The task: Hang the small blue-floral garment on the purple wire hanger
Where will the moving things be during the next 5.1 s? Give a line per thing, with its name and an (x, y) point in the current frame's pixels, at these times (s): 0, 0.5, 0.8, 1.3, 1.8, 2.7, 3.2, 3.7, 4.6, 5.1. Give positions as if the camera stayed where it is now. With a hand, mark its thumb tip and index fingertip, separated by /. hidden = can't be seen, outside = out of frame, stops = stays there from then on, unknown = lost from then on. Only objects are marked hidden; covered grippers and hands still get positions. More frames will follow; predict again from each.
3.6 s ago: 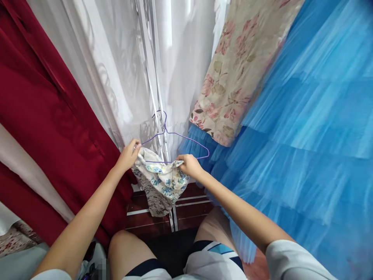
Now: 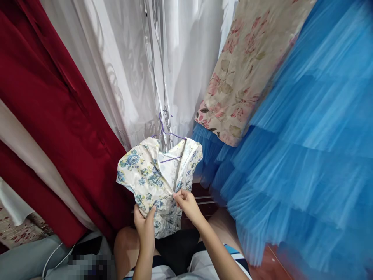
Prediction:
small white blue-floral garment: (161, 185) (165, 179) (167, 178) (166, 181) (169, 175) (205, 192) (174, 182) (166, 172) (172, 188) (130, 222)
purple wire hanger: (166, 145) (166, 140) (164, 136) (162, 140) (162, 140) (162, 140) (162, 140) (162, 136) (129, 138) (141, 176)
left hand: (155, 205)/(144, 198) (175, 200)/(177, 201) (176, 201)/(177, 203) (163, 142)/(165, 145) (131, 160)/(136, 162) (193, 205)/(190, 210) (149, 182)/(146, 186) (130, 142)/(133, 141) (131, 141)/(135, 150) (173, 151)/(186, 158)
right hand: (172, 194)/(176, 200) (173, 172)/(175, 180) (165, 140)/(167, 145) (168, 152)/(170, 155) (172, 175)/(173, 179) (216, 158)/(220, 162) (186, 145)/(187, 146) (186, 146)/(183, 147) (167, 162)/(155, 141) (186, 181)/(181, 189)

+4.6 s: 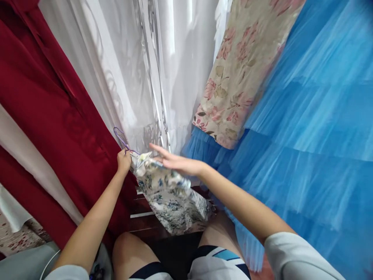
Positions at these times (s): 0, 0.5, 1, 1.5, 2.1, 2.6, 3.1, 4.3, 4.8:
small white blue-floral garment: (169, 193) (127, 228) (160, 183) (172, 189) (165, 186) (176, 180) (170, 178) (185, 183) (207, 191)
purple wire hanger: (125, 145) (134, 183) (164, 138) (168, 149) (166, 151) (176, 145) stops
left hand: (129, 146)/(133, 155) (170, 156)/(183, 163) unknown
right hand: (162, 167)/(151, 146) (183, 185)/(178, 194) (209, 146)/(207, 152) (218, 167)/(218, 166) (164, 203)/(167, 213) (170, 204)/(168, 212) (174, 145)/(171, 149) (192, 181)/(188, 187) (187, 189)/(190, 196)

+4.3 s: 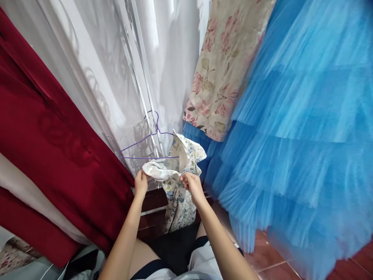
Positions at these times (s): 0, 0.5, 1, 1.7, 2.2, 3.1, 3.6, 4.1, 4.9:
small white blue-floral garment: (178, 177) (198, 184) (180, 202) (154, 182) (161, 180) (169, 178) (169, 179) (162, 185) hidden
purple wire hanger: (156, 145) (156, 145) (156, 145) (156, 145) (156, 145) (162, 137) (157, 139) (153, 139) hidden
left hand: (145, 169)/(149, 171) (190, 172)/(197, 171) (153, 200)/(147, 201) (130, 154)/(133, 152) (132, 158)/(133, 160) (136, 155)/(138, 157) (125, 153)/(126, 153) (117, 162)/(120, 160) unknown
right hand: (184, 175)/(180, 182) (179, 184)/(182, 191) (190, 181)/(191, 189) (177, 149)/(176, 150) (176, 156)/(180, 160) (190, 140)/(189, 135) unknown

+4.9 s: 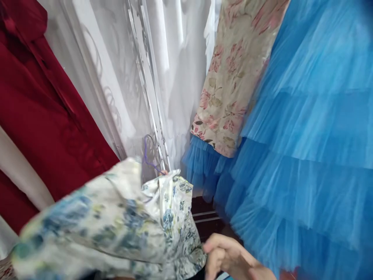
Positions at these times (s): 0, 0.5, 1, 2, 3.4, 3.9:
small white blue-floral garment: hidden hidden hidden (161, 208) (161, 193) (159, 200)
purple wire hanger: hidden hidden hidden (161, 159) (153, 152) (151, 156)
right hand: outside/(205, 248) (255, 250)/(225, 241) (189, 221)/(185, 223) (169, 208)/(173, 213) (161, 167)/(171, 172) (161, 169)/(165, 173)

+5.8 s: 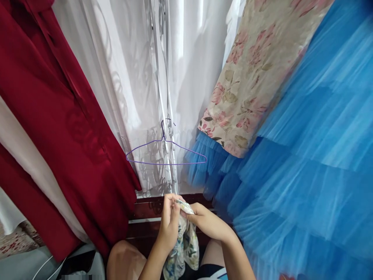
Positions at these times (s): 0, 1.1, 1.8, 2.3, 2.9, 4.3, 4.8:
small white blue-floral garment: (184, 237) (182, 191) (176, 196) (174, 185) (173, 188) (153, 223) (171, 196)
purple wire hanger: (166, 152) (166, 152) (162, 149) (171, 144) (174, 146) (174, 184) (171, 151)
left hand: (177, 203)/(180, 200) (161, 193)/(161, 194) (150, 194)/(146, 201) unknown
right hand: (183, 213)/(191, 222) (190, 148)/(190, 151) (181, 152)/(177, 153) (186, 150)/(185, 152) (199, 155)/(200, 163) (219, 184)/(213, 190) (220, 153)/(217, 158)

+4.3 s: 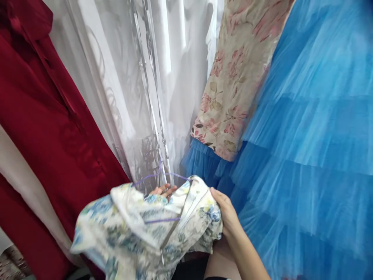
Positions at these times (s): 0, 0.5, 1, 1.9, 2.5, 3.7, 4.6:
small white blue-floral garment: (149, 233) (166, 204) (164, 212) (162, 204) (164, 202) (163, 192) (180, 243)
purple wire hanger: (161, 191) (160, 160) (163, 169) (162, 164) stops
right hand: (210, 188)/(205, 194) (208, 158)/(206, 163) (197, 204)/(195, 204) (170, 222)/(175, 233) (168, 178)/(168, 185) (167, 193)/(171, 197) (177, 222)/(179, 227)

